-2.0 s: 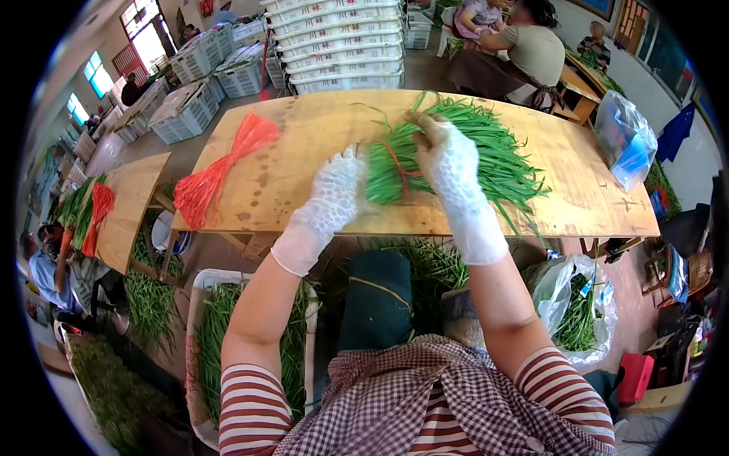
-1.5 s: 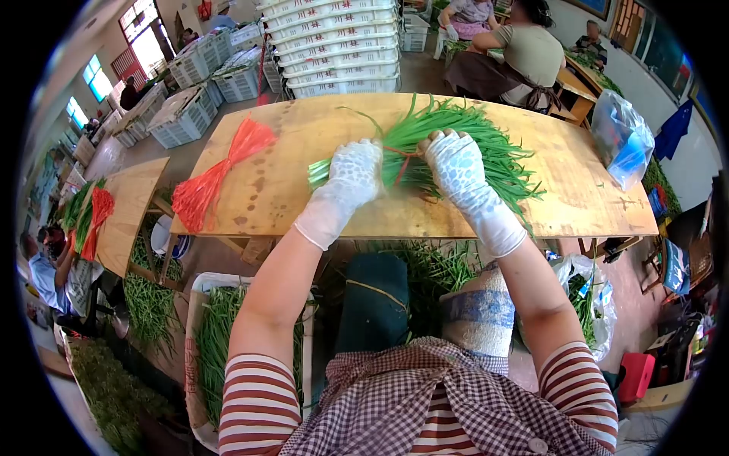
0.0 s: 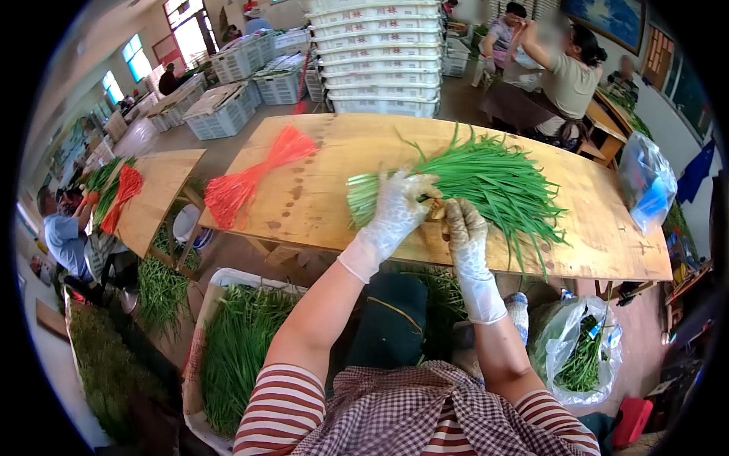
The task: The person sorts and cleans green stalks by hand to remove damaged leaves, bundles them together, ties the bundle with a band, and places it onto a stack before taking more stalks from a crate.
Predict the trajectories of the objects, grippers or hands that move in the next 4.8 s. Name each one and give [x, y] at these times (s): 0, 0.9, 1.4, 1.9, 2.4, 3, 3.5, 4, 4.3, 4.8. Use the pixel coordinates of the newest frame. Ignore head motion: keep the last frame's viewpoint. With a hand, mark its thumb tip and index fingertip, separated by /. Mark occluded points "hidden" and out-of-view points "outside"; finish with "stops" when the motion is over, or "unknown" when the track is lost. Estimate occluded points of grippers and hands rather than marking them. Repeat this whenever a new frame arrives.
large bundle of green stalks: [458, 186] [496, 207] [492, 216] [516, 275] [590, 340] hidden outside hidden hidden outside
red tie band: hidden [446, 178] [436, 241] [513, 274] [574, 302] outside outside hidden hidden hidden
left hand: [433, 202]/[435, 195] [436, 234]/[425, 204] [441, 246]/[428, 222] [462, 310]/[470, 312] [543, 358]/[563, 319] [609, 425]/[632, 398] [573, 377]/[580, 361] [550, 360]/[552, 349] [552, 355]/[555, 344] [528, 342]/[531, 330]
right hand: [452, 199]/[439, 211] [443, 193]/[435, 193] [438, 277]/[434, 267] [477, 351]/[481, 314] [630, 427]/[636, 413] outside outside unknown

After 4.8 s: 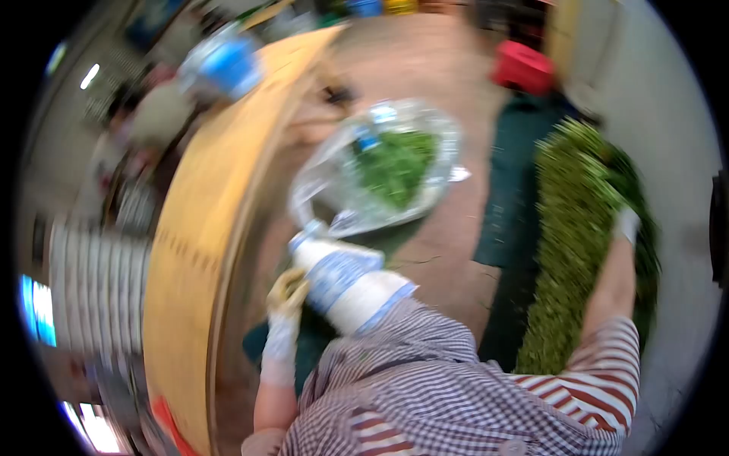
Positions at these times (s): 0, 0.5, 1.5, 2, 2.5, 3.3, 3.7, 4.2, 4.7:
left hand: [305, 285]/[299, 273] [284, 325]/[282, 319] [362, 354]/[364, 356] [365, 359]/[365, 360] [357, 365]/[354, 366] [364, 347]/[364, 351] [365, 350]/[362, 353] [369, 359]/[366, 360] [272, 366]/[264, 367]
right hand: [632, 206]/[627, 212] [309, 256]/[298, 240] [339, 347]/[345, 345] [351, 358]/[358, 355] [383, 370]/[385, 369] [362, 365]/[360, 361] [362, 363]/[362, 358] [359, 361]/[357, 356] [368, 360]/[361, 357]

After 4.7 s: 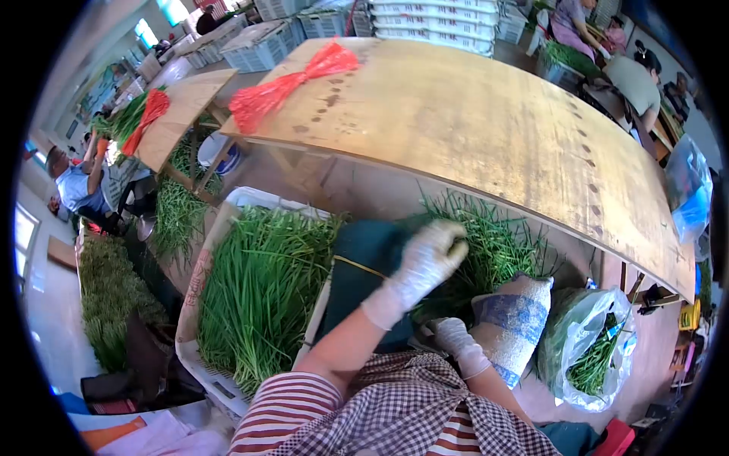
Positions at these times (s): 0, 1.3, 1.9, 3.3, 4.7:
red tie band: hidden [531, 187] [529, 131] stops
loose handful of green stalks: hidden hidden hidden [247, 305] [229, 292]
left hand: [455, 254]/[452, 242] [458, 193]/[456, 182] [394, 250]/[394, 226] [273, 360]/[273, 354] [287, 350]/[277, 318]
right hand: [426, 337]/[426, 326] [604, 190]/[588, 175] [486, 208]/[491, 177] [269, 336]/[275, 336] [253, 341]/[250, 316]

